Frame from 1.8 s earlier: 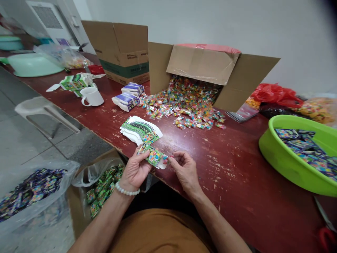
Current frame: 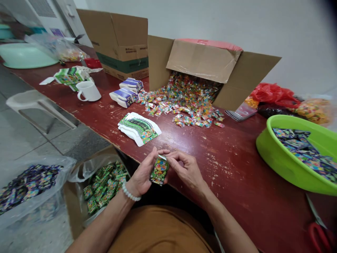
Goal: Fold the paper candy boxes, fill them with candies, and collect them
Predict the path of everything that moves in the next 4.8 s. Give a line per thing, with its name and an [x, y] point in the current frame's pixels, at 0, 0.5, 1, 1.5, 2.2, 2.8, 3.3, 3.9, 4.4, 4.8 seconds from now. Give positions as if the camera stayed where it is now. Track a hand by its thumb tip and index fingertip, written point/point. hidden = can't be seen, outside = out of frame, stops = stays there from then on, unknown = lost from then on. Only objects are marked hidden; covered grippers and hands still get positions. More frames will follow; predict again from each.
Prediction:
green paper candy box: [145, 133] [145, 133] [145, 133] [145, 133] [145, 134] [146, 134] [157, 168] [156, 176] [164, 164] [164, 171]
left hand: [160, 149]/[170, 150] [161, 150]/[172, 152] [159, 153]/[164, 156] [110, 164]/[101, 154] [147, 141]/[142, 132] [146, 141]/[143, 133] [159, 175]/[162, 169] [167, 183]/[168, 179] [164, 164]/[155, 150] [162, 162]/[162, 159]
right hand: [169, 160]/[166, 163] [167, 160]/[165, 162] [160, 181]/[156, 159] [148, 187]/[150, 165] [153, 179]/[150, 171] [153, 179]/[149, 172] [167, 152]/[166, 150] [163, 171]/[164, 148] [170, 155]/[170, 150] [170, 156]/[169, 158]

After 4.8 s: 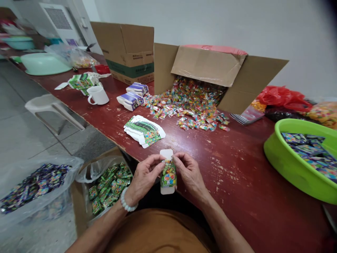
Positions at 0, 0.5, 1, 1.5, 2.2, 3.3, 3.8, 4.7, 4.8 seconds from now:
green paper candy box: [168, 174] [163, 177] [162, 175] [163, 171] [156, 163] [169, 170] [164, 171] stops
left hand: [166, 165]/[166, 161] [166, 162]/[162, 156] [162, 153]/[175, 157] [164, 151]/[174, 153] [159, 163]/[158, 153] [174, 174]/[175, 164] [167, 157]/[174, 160] [162, 154]/[173, 156] [163, 153]/[175, 157]
right hand: [174, 158]/[173, 160] [171, 163]/[172, 165] [168, 162]/[168, 164] [170, 162]/[166, 165] [192, 134]/[190, 133] [173, 155]/[171, 154] [170, 162]/[169, 157] [168, 165]/[168, 166] [167, 165]/[167, 164]

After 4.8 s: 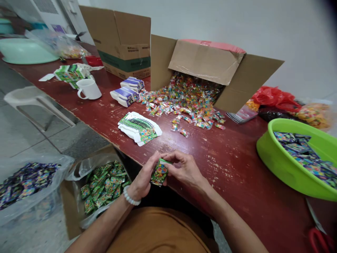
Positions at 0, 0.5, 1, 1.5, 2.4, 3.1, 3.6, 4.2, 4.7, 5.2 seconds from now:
green paper candy box: [160, 172] [159, 173] [148, 179] hidden hidden hidden hidden hidden hidden hidden
green paper candy box: [146, 132] [146, 132] [146, 132] [146, 132] [150, 141] [158, 172] [156, 166] [158, 172] [158, 182] [158, 170]
left hand: [160, 151]/[172, 156] [162, 154]/[165, 158] [150, 163]/[157, 162] [142, 140]/[138, 131] [151, 143]/[144, 143] [159, 191]/[173, 177] [169, 180]/[169, 178] [171, 188]/[167, 190] [169, 181]/[171, 187] [170, 172]/[170, 172]
right hand: [163, 164]/[163, 163] [158, 180]/[159, 161] [147, 194]/[150, 157] [154, 180]/[149, 171] [166, 153]/[170, 144] [158, 172]/[162, 146] [160, 166]/[160, 151] [170, 172]/[163, 171] [166, 171]/[168, 173] [165, 162]/[161, 161]

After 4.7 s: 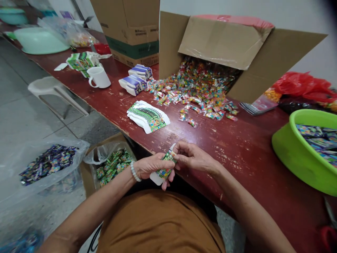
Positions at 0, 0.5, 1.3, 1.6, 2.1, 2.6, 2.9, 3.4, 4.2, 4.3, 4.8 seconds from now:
green paper candy box: [165, 166] [165, 155] [171, 154] [170, 160] [166, 165] [168, 159] [168, 159] [170, 160] [165, 144] [164, 144] [163, 141]
wrapped candy: [192, 122] [192, 122] [192, 122] [192, 122] [192, 122] [192, 122] [192, 122] [192, 122] [191, 121] [190, 121] [174, 148]
left hand: [176, 165]/[178, 172] [177, 157]/[177, 158] [171, 151]/[166, 140] [170, 149]/[168, 149] [169, 145]/[175, 144] [166, 140]/[178, 143] [168, 141]/[179, 144] [169, 143]/[177, 142] [167, 132]/[166, 129] [168, 133]/[166, 129] [164, 136]/[156, 130]
right hand: [173, 157]/[175, 158] [173, 149]/[168, 147] [177, 146]/[176, 140] [174, 145]/[175, 146] [173, 149]/[170, 150] [171, 146]/[172, 149] [173, 144]/[172, 147] [173, 146]/[176, 151] [192, 123]/[193, 120] [192, 123]/[194, 123] [178, 152]/[180, 151]

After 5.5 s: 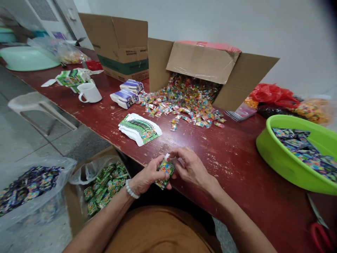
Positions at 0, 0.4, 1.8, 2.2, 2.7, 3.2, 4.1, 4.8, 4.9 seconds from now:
green paper candy box: [165, 173] [161, 170] [159, 172] [158, 169] [124, 171] hidden hidden hidden hidden
green paper candy box: [146, 132] [146, 132] [146, 132] [146, 132] [146, 132] [147, 132] [150, 174] [154, 165] [159, 162]
left hand: [172, 177]/[175, 166] [163, 154]/[171, 159] [159, 151]/[171, 157] [159, 153]/[164, 154] [123, 156]/[128, 153] [148, 140]/[144, 134] [156, 182]/[164, 183] [166, 168]/[167, 167] [165, 163]/[165, 157]
right hand: [175, 161]/[169, 156] [170, 157]/[171, 148] [162, 160]/[162, 161] [156, 183]/[156, 157] [149, 182]/[152, 156] [161, 169]/[157, 160] [160, 159]/[157, 152] [161, 161]/[157, 159] [165, 157]/[163, 156]

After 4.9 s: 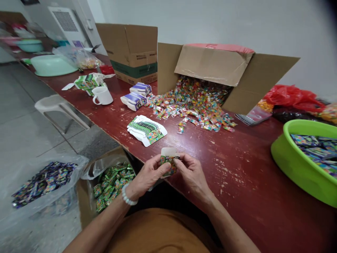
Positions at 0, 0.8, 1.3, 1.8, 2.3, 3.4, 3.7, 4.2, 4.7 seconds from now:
green paper candy box: [167, 164] [167, 175] [164, 176] [168, 175] [169, 174] [155, 160] [155, 156] [160, 157] [169, 168]
wrapped candy: [181, 130] [181, 130] [181, 130] [181, 130] [181, 130] [186, 137] [188, 139] [172, 149] hidden
left hand: [173, 166]/[172, 159] [170, 161]/[171, 163] [166, 156]/[177, 168] [167, 154]/[182, 170] [168, 156]/[180, 174] [162, 154]/[158, 147] [158, 152]/[153, 147] [162, 158]/[159, 150] [174, 174]/[176, 160]
right hand: [173, 160]/[170, 159] [173, 160]/[176, 154] [171, 165]/[171, 166] [172, 159]/[172, 160] [172, 160]/[173, 163] [183, 134]/[181, 135] [187, 140]/[187, 137] [176, 145]/[178, 145] [173, 153]/[172, 155]

